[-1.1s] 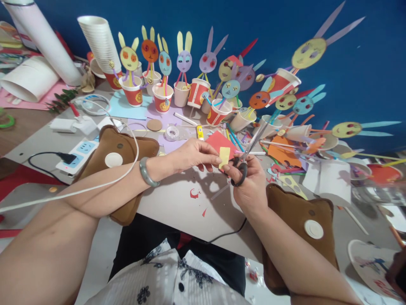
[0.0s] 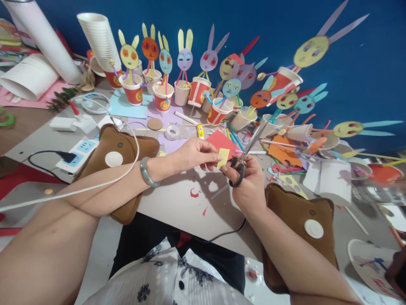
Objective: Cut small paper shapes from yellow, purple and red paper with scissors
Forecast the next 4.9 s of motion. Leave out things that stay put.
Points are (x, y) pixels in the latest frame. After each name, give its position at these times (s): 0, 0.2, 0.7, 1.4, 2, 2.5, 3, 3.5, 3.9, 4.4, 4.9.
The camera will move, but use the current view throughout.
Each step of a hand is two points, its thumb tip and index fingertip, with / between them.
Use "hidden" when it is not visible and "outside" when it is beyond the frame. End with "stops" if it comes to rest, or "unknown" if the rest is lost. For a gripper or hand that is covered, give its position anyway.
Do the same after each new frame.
black-handled scissors: (242, 159) (242, 159) (243, 159) (224, 165) (218, 167) (218, 167) (218, 166) stops
small plain yellow paper strip: (223, 158) (223, 158) (224, 158) (217, 136) (218, 143) (218, 143) (217, 143) (217, 143) (217, 145) (219, 150) (219, 149)
left hand: (223, 158)/(218, 163) (223, 158)/(218, 163) (221, 160)/(218, 159) (215, 137)/(212, 140) (215, 143)/(212, 145) (215, 144)/(212, 146) (215, 144)/(212, 146) (216, 143)/(211, 146) (216, 145)/(212, 148) (217, 151)/(213, 153) (217, 150)/(213, 152)
right hand: (221, 165)/(234, 157) (221, 165)/(234, 157) (222, 165)/(235, 157) (212, 178)/(216, 165) (207, 183)/(211, 170) (206, 181)/(212, 171) (207, 180)/(213, 172) (207, 178)/(215, 174) stops

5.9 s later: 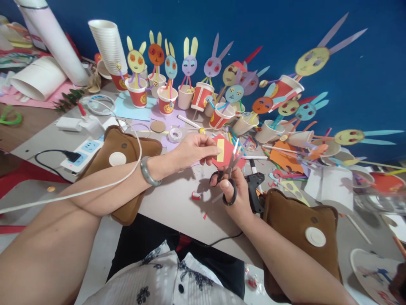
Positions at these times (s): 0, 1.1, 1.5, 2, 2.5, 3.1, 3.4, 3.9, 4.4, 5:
black-handled scissors: (229, 171) (246, 168) (242, 169) (256, 166) (250, 167) (237, 167) (225, 171) stops
small plain yellow paper strip: (220, 150) (225, 163) (220, 165) (226, 170) (220, 175) (224, 155) stops
left hand: (219, 151)/(216, 155) (224, 165)/(220, 167) (224, 164)/(219, 165) (219, 169)/(218, 170) (220, 176)/(216, 178) (225, 155)/(219, 158) stops
right hand: (219, 178)/(221, 171) (222, 172)/(236, 165) (217, 175)/(232, 166) (232, 167)/(249, 160) (224, 171)/(242, 161) (218, 173)/(229, 165) (209, 181)/(219, 170) (208, 180)/(218, 173) (210, 180)/(217, 172) (212, 179)/(218, 174)

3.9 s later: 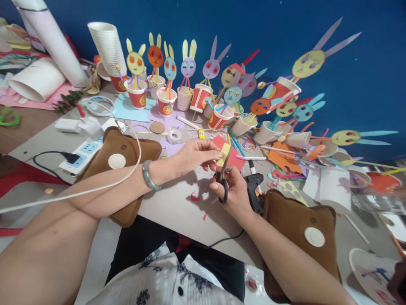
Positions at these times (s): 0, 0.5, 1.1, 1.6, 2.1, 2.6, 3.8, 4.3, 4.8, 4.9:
black-handled scissors: (223, 172) (223, 172) (223, 172) (224, 171) (225, 171) (225, 171) (249, 168) (258, 172) (253, 172) (251, 170)
small plain yellow paper strip: (223, 154) (223, 154) (223, 154) (223, 153) (223, 153) (223, 153) (225, 160) (223, 193) (220, 195) (219, 190)
left hand: (221, 155)/(218, 158) (222, 155)/(219, 158) (222, 154)/(219, 158) (222, 154)/(218, 157) (223, 153)/(218, 157) (222, 153)/(218, 156) (227, 160)/(220, 162) (229, 197)/(218, 195) (227, 198)/(217, 196) (227, 189)/(218, 190)
right hand: (208, 181)/(217, 173) (209, 181)/(217, 173) (211, 180)/(218, 174) (211, 179)/(219, 177) (213, 178)/(221, 178) (213, 178)/(223, 178) (232, 166)/(239, 164) (233, 190)/(237, 165) (229, 189)/(234, 168) (227, 185)/(234, 166)

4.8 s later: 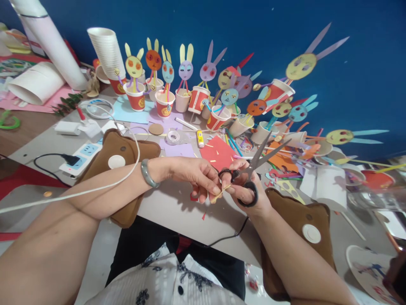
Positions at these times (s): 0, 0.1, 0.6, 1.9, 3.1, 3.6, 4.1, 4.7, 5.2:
black-handled scissors: (249, 171) (247, 169) (245, 165) (222, 172) (222, 171) (223, 171) (223, 170) stops
small plain yellow paper strip: (218, 194) (217, 189) (218, 175) (220, 154) stops
left hand: (225, 197)/(215, 195) (225, 188)/(216, 189) (218, 176)/(213, 177) (219, 156)/(214, 160) (218, 156)/(215, 159) (219, 156)/(215, 159) (219, 156)/(215, 159) (218, 154)/(213, 158) (217, 154)/(213, 156)
right hand: (226, 188)/(231, 168) (225, 184)/(231, 165) (221, 171)/(235, 160) (206, 185)/(216, 176) (209, 181)/(218, 178) (210, 180)/(220, 179) (210, 180)/(221, 179) (209, 181)/(223, 178) (210, 181)/(225, 176)

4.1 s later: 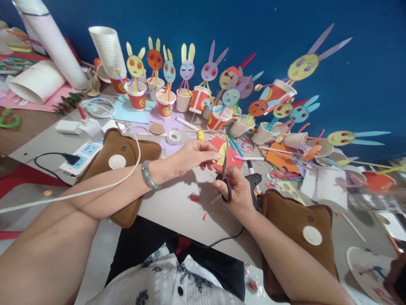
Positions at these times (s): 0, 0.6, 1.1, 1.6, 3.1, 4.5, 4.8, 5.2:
black-handled scissors: (225, 170) (225, 170) (226, 168) (236, 168) (235, 174) stops
small plain yellow paper strip: (221, 154) (221, 153) (220, 152) (219, 153) (175, 157) (161, 174) stops
left hand: (220, 157)/(216, 159) (219, 154)/(215, 158) (218, 154)/(214, 157) (218, 154)/(214, 158) (174, 155)/(176, 154) (165, 160)/(167, 161) (163, 159)/(167, 161) (164, 156)/(169, 160)
right hand: (211, 181)/(222, 179) (210, 181)/(224, 178) (210, 182)/(226, 177) (219, 175)/(231, 173) (214, 178)/(226, 171) stops

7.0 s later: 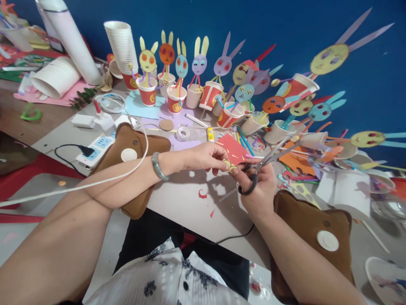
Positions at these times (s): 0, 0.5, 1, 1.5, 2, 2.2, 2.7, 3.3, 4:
black-handled scissors: (255, 169) (264, 170) (252, 170) (232, 171) (233, 171) (249, 168) (262, 169) (259, 170) (236, 173)
yellow paper with drawn circles: (230, 166) (233, 169) (233, 146) (232, 143) (232, 146) (231, 145) (232, 168) (235, 158) (231, 143)
left hand: (232, 170)/(224, 170) (234, 171)/(226, 171) (232, 148)/(224, 155) (227, 146)/(221, 152) (231, 147)/(223, 154) (228, 148)/(221, 154) (231, 167)/(224, 169) (238, 160)/(229, 164) (238, 146)/(229, 151)
right hand: (232, 169)/(245, 162) (238, 168)/(253, 161) (231, 172)/(242, 165) (214, 178)/(228, 173) (215, 178)/(228, 173) (225, 173)/(238, 166) (235, 169)/(249, 162) (237, 167)/(247, 163) (217, 178)/(229, 172)

